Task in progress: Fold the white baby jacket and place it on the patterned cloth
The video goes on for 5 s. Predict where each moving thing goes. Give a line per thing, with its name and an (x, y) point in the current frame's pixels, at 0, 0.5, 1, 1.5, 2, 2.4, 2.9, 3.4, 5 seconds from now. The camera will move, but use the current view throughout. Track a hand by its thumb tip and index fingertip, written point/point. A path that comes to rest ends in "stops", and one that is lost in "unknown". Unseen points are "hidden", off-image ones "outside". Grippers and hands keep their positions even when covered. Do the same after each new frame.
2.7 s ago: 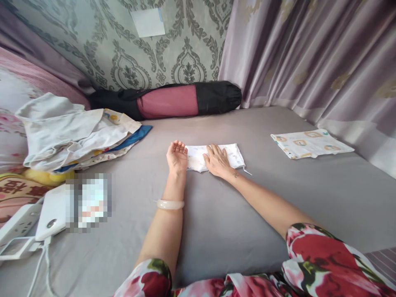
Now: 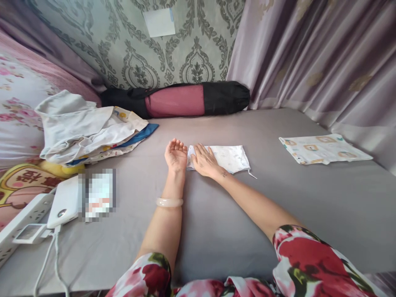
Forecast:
white baby jacket: (218, 158) (218, 158) (218, 158) (218, 158) (218, 158) (218, 158) (219, 160) (220, 159) (278, 155)
left hand: (172, 141)/(175, 141) (207, 153)/(210, 148) (212, 156)/(214, 152) (212, 156)/(212, 151) (207, 154)/(205, 148) (205, 155)/(202, 148) (191, 152)/(189, 149) (190, 154)/(188, 157) (248, 145)/(244, 147)
right hand: (193, 155)/(195, 146) (215, 156)/(217, 147) (216, 156)/(218, 147) (221, 155)/(224, 148) (225, 153)/(229, 146) (226, 154)/(231, 148) (245, 149)/(242, 147) (247, 156)/(249, 159) (295, 151)/(295, 152)

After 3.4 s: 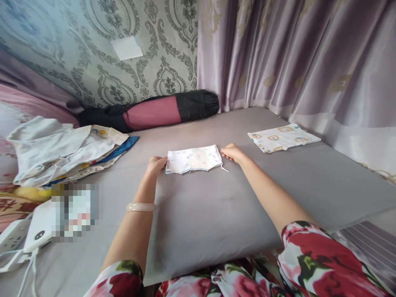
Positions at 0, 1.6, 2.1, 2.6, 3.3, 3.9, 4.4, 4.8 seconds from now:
white baby jacket: (194, 159) (238, 147) (276, 136) (291, 130) (288, 134) stops
left hand: (168, 159)/(167, 162) (215, 143)/(212, 145) (251, 133)/(249, 137) (267, 132)/(265, 136) (264, 138)/(262, 141) (209, 147)/(205, 144) (200, 148)/(196, 145) (201, 149)/(197, 145)
right hand: (221, 153)/(221, 155) (256, 142)/(256, 143) (286, 131)/(288, 132) (307, 123)/(305, 122) (305, 128)/(303, 125) (300, 132)/(301, 128) (289, 127)/(288, 128) (289, 128)/(287, 129)

